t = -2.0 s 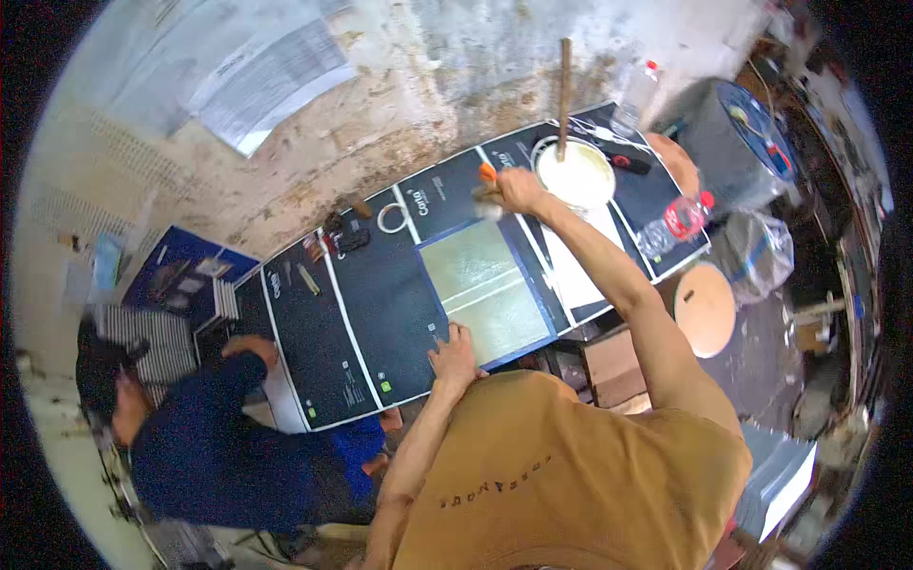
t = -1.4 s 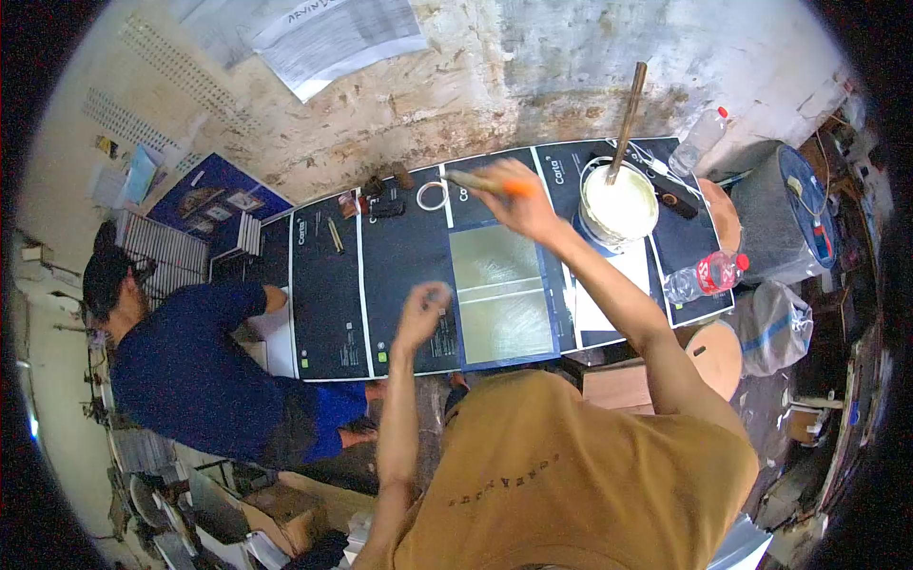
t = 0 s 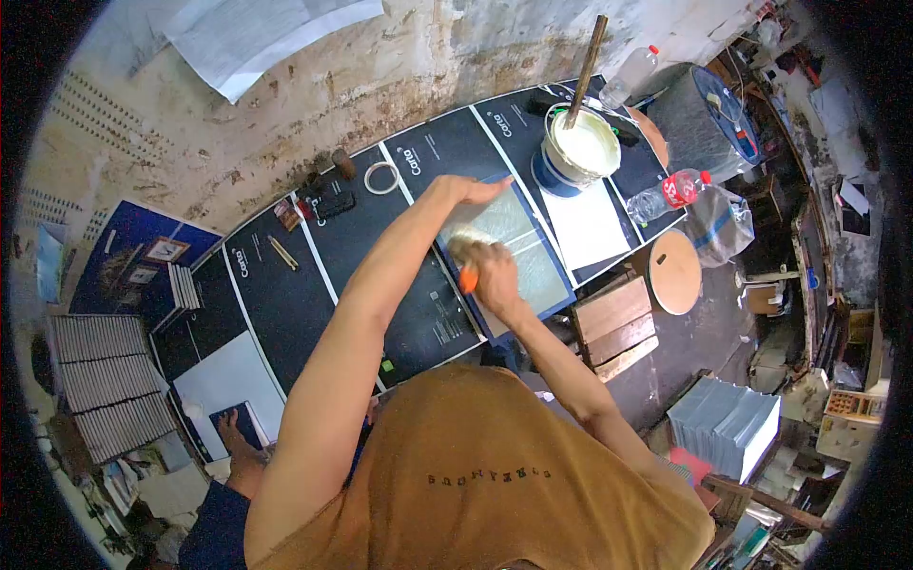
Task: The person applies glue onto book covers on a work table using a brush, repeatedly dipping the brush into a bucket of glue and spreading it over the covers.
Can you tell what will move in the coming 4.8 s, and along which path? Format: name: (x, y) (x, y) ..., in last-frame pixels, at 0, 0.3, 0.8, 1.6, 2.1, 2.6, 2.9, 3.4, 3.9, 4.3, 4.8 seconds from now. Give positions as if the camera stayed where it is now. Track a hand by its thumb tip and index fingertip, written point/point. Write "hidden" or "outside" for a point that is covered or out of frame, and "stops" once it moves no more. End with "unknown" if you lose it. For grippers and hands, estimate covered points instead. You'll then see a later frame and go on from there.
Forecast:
glue brush with orange-tipped handle: (465, 261) (491, 254) (457, 283) (501, 297) (497, 327) (528, 376) (516, 374) (523, 339) (535, 355) (506, 356) (567, 346)
right hand: (468, 268)/(463, 251) (487, 268)/(481, 252) (466, 286)/(454, 277) (508, 301)/(491, 290) (509, 328)/(492, 318) (542, 373)/(523, 362) (528, 368)/(511, 360) (528, 342)/(509, 331) (543, 354)/(528, 343) (510, 361)/(495, 351) (570, 353)/(557, 345)

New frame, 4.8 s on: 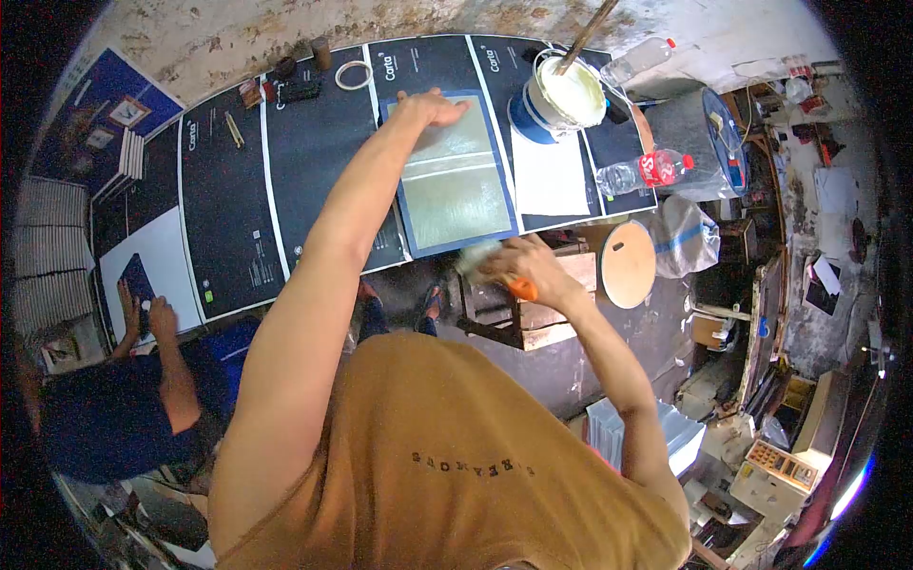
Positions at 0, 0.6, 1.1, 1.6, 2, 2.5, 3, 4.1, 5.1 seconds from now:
glue brush with orange-tipped handle: (498, 271) (540, 223) (602, 221) (559, 148) (542, 132) (469, 38) (394, 81) (487, 84) (509, 172)
left hand: (470, 103)/(446, 102) (474, 96)/(449, 96) (423, 212)/(410, 176) (425, 237)/(410, 198) (426, 237)/(412, 198) (430, 228)/(418, 197) (425, 221)/(418, 197) (427, 231)/(419, 195) (434, 233)/(422, 194)
right hand: (499, 279)/(487, 267) (533, 228)/(521, 220) (584, 214)/(588, 208) (540, 133)/(551, 149) (519, 127)/(533, 145) (458, 47)/(465, 44) (390, 90)/(386, 85) (472, 90)/(476, 98) (499, 161)/(499, 179)

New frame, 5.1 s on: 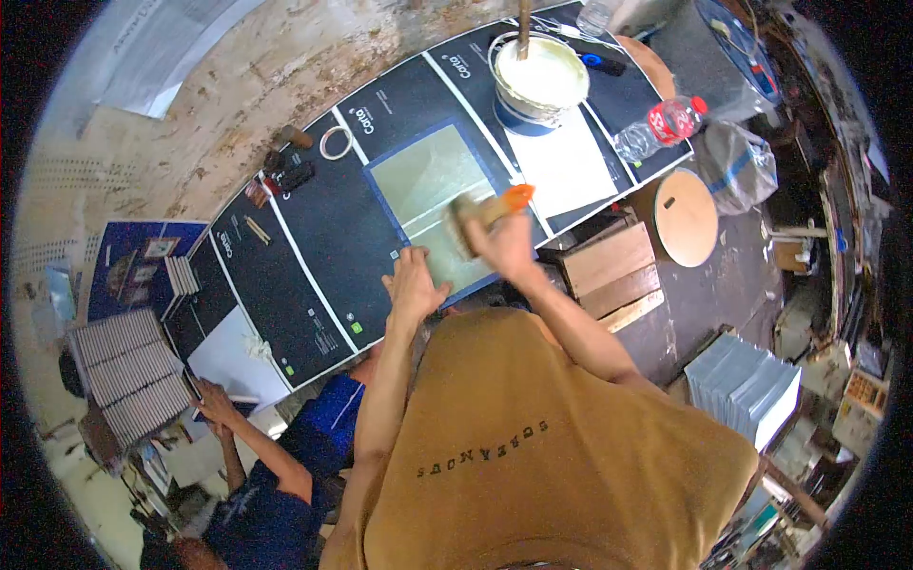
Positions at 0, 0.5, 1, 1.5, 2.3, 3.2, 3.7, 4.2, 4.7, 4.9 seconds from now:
glue brush with orange-tipped handle: (488, 212) (527, 250) (453, 152) (368, 111) (482, 191) (457, 168) (454, 183) (482, 141) (519, 172) (456, 231)
left hand: (446, 285)/(423, 252) (448, 286)/(424, 252) (450, 289)/(423, 255) (442, 285)/(424, 257) (447, 287)/(423, 251) (451, 291)/(431, 256) (454, 291)/(431, 257) (406, 222)/(371, 215) (398, 225)/(375, 221) (402, 228)/(381, 222)
right hand: (470, 209)/(482, 221) (514, 244)/(530, 265) (442, 170)/(446, 154) (367, 130)/(376, 117) (497, 193)/(485, 178) (459, 182)/(464, 160) (456, 205)/(461, 186) (458, 147)/(466, 127) (499, 168)/(504, 145) (438, 233)/(446, 208)

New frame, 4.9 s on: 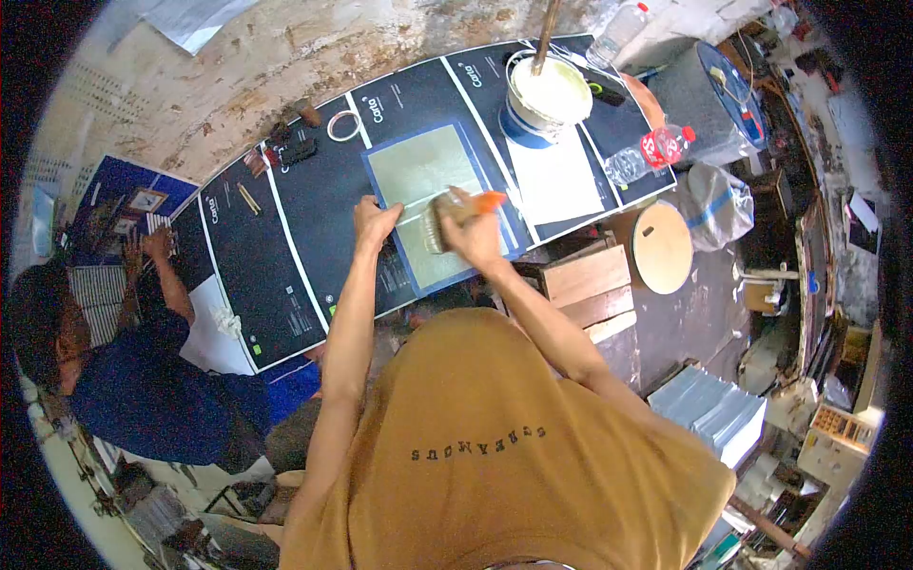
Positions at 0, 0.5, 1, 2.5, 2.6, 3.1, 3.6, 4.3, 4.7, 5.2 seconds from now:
glue brush with orange-tipped handle: (459, 214) (509, 259) (658, 309) (573, 69) (569, 71) (494, 64) (498, 127) (501, 220) (517, 215) (432, 161)
blue-edged book cover: (438, 204) (437, 203) (323, 259) (200, 339) stops
left hand: (403, 209)/(381, 202) (402, 209)/(385, 202) (291, 266)/(283, 262) (406, 389)/(403, 392) (402, 384)/(398, 385) (437, 267)/(400, 239) (450, 288)/(409, 237) stops
right hand: (442, 212)/(452, 191) (512, 256)/(533, 234) (661, 298)/(668, 298) (563, 57)/(574, 63) (557, 59)/(568, 62) (502, 72)/(500, 60) (481, 122)/(491, 122) (482, 218)/(492, 221) (494, 213)/(505, 209) (428, 162)/(441, 155)

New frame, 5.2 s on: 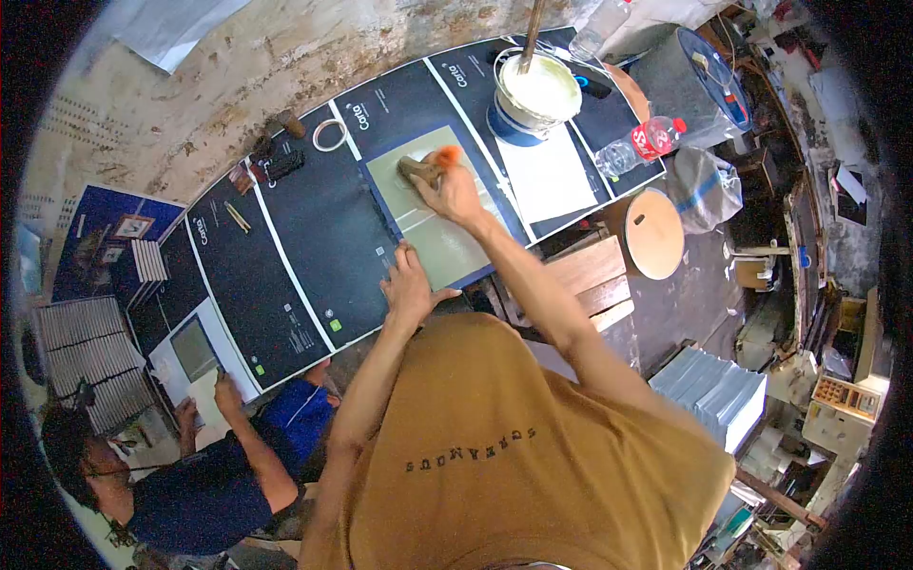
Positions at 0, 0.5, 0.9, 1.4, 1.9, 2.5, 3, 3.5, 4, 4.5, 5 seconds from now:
glue brush with orange-tipped handle: (428, 170) (449, 106) (397, 99) (370, 137) (463, 145) (517, 153) (536, 210) (503, 244) (520, 238) (477, 136) (410, 87)
right hand: (424, 171)/(436, 163) (441, 112)/(451, 107) (395, 112)/(399, 101) (375, 145)/(373, 138) (456, 151)/(452, 138) (497, 151)/(507, 131) (512, 204)/(533, 192) (482, 244)/(497, 239) (511, 237)/(522, 238) (464, 144)/(470, 137) (407, 110)/(405, 99)

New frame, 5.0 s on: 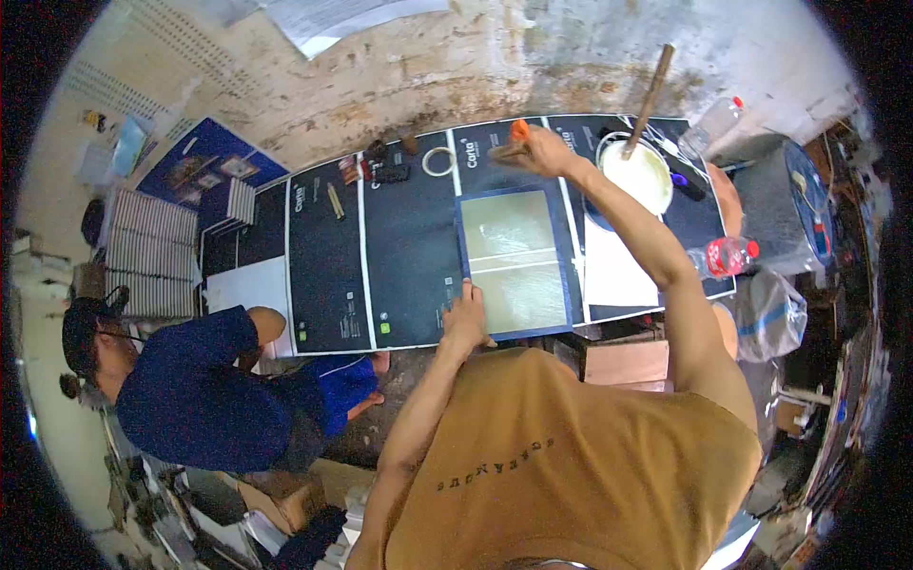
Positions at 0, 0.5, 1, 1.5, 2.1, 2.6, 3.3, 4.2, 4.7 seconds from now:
glue brush with orange-tipped handle: (515, 148) (501, 127) (448, 264) (431, 262) (436, 296) (455, 340) (486, 354) (485, 346) (510, 350)
left hand: (490, 344)/(474, 290) (458, 262)/(447, 254) (538, 179)/(510, 202) (531, 188)/(510, 194) (529, 194)/(508, 193) (534, 200)/(514, 193) (545, 200)/(522, 189) (540, 204)/(521, 192) (534, 205)/(516, 196)
right hand: (506, 169)/(509, 157) (492, 135)/(497, 125) (461, 263)/(448, 253) (432, 265)/(427, 253) (445, 302)/(433, 284) (455, 341)/(443, 325) (488, 356)/(479, 339) (489, 345)/(474, 334) (515, 353)/(502, 346)

